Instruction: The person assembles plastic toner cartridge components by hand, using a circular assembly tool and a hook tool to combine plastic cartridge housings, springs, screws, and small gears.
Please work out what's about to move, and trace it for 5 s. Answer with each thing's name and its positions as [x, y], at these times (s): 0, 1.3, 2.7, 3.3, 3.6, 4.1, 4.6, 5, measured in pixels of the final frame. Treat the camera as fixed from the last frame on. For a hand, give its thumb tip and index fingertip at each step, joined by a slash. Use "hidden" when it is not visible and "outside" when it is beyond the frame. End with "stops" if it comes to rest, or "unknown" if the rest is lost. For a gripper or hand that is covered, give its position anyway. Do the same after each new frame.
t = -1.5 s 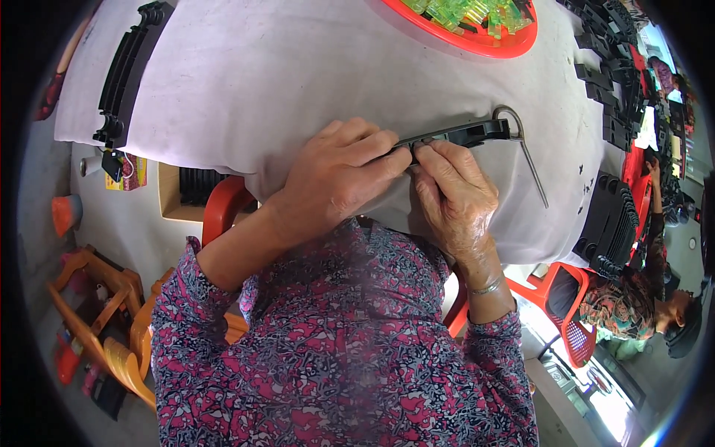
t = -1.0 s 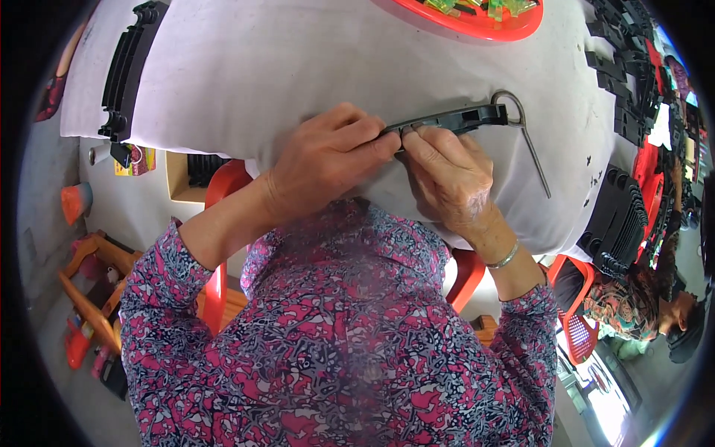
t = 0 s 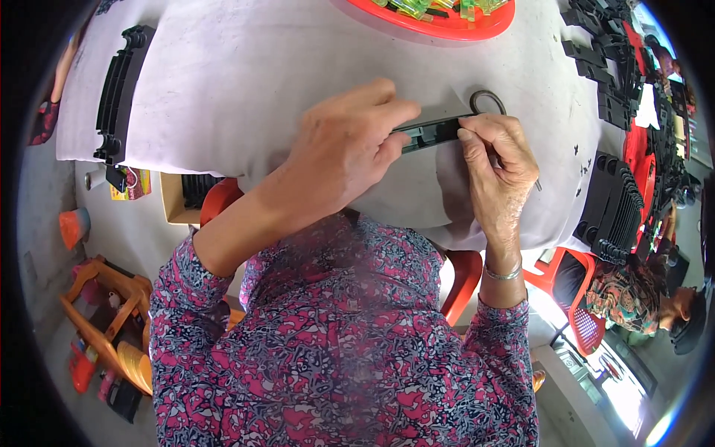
metal rod tool with ring handle: [512, 134] [569, 183] [499, 127] [519, 122] stops
left hand: [401, 139]/[409, 115] [411, 133]/[414, 122] [413, 138]/[417, 128] [416, 136]/[414, 121] [416, 136]/[414, 122] [417, 136]/[411, 122] [414, 135]/[417, 119] [412, 138]/[419, 123]
right hand: [463, 134]/[463, 124] [606, 162]/[588, 159] [546, 90]/[492, 109] [588, 92]/[556, 104] [579, 96]/[547, 113] [586, 102]/[568, 109] [578, 99]/[542, 127] [581, 102]/[547, 117]

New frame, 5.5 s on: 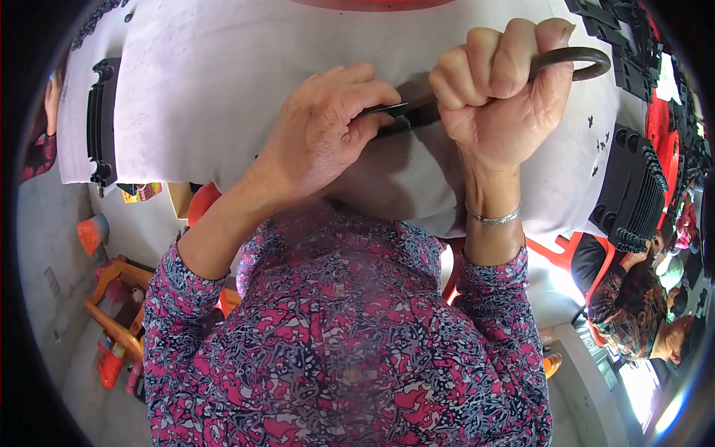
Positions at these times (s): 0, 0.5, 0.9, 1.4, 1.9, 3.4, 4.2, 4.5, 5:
black plastic cartridge housing: [371, 123] [379, 118] [365, 124] [364, 122] [361, 122] [361, 144] [374, 142] stops
metal rod tool with ring handle: [492, 83] [528, 88] [535, 115] [502, 102] [495, 107] stops
left hand: [380, 118]/[390, 98] [381, 111]/[386, 90] [358, 148]/[356, 106] [355, 141]/[350, 109] [358, 139]/[357, 106] [374, 181]/[348, 94] [374, 159]/[375, 105] [372, 158]/[374, 106] [371, 165]/[374, 120]
right hand: [572, 45]/[524, 81] [617, 53]/[566, 73] [509, 55]/[515, 88] [480, 83]/[486, 66] [386, 154]/[413, 92] [412, 134]/[404, 100] [411, 109]/[399, 73] [405, 110]/[396, 73] [424, 88]/[434, 66]

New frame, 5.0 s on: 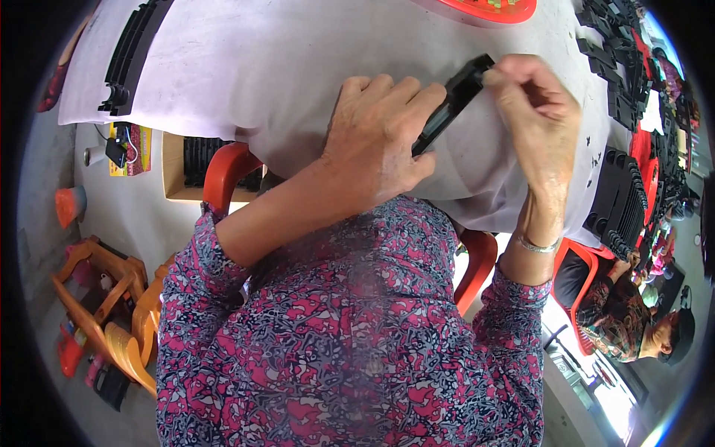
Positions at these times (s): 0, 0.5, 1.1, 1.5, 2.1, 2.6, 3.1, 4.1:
metal rod tool with ring handle: [536, 110] [536, 105] [524, 109] [535, 98] [562, 121] [539, 126] [553, 113] [543, 113]
left hand: [424, 145]/[439, 103] [407, 125]/[430, 98] [405, 141]/[433, 123] [410, 137]/[436, 121] [414, 140]/[437, 121] [418, 143]/[441, 121] [415, 144]/[437, 125] [412, 140]/[438, 124]
right hand: [484, 86]/[492, 71] [522, 90]/[533, 82] [511, 99]/[514, 86] [522, 74]/[530, 84] [637, 97]/[590, 116] [559, 108]/[518, 107] [602, 85]/[574, 124] [587, 91]/[559, 125]

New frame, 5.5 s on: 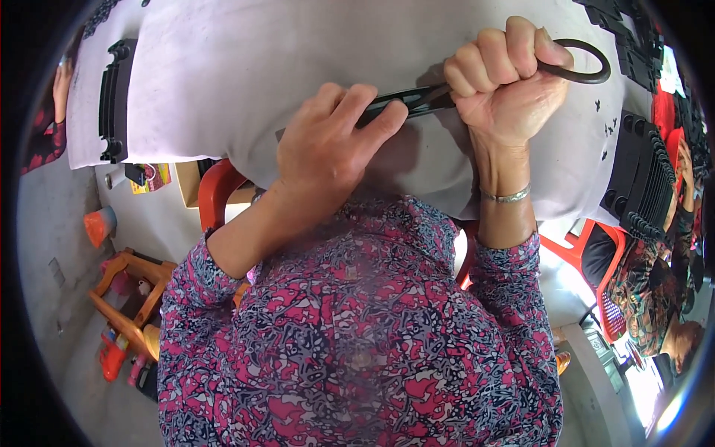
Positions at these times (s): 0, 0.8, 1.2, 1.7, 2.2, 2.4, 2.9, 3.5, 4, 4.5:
black plastic cartridge housing: [378, 111] [386, 107] [380, 108] [384, 106] [386, 105] [351, 89] [125, 91] [137, 82] [130, 100] [130, 100]
metal rod tool with ring handle: [500, 74] [529, 77] [523, 79] stops
left hand: [368, 131]/[393, 109] [374, 121]/[388, 93] [375, 118]/[393, 68] [383, 114]/[399, 64] [406, 113]/[413, 74] [362, 98]/[367, 62] [147, 91]/[127, 86] [153, 83]/[129, 80] [273, 54]/[267, 52] [282, 50]/[261, 83]
right hand: [547, 38]/[528, 76] [513, 44]/[515, 57] [453, 102]/[457, 73] [431, 113]/[439, 78] [453, 110]/[453, 74] [432, 98]/[431, 54] [420, 92]/[423, 92] [424, 96]/[424, 95] [538, 42]/[537, 37] outside

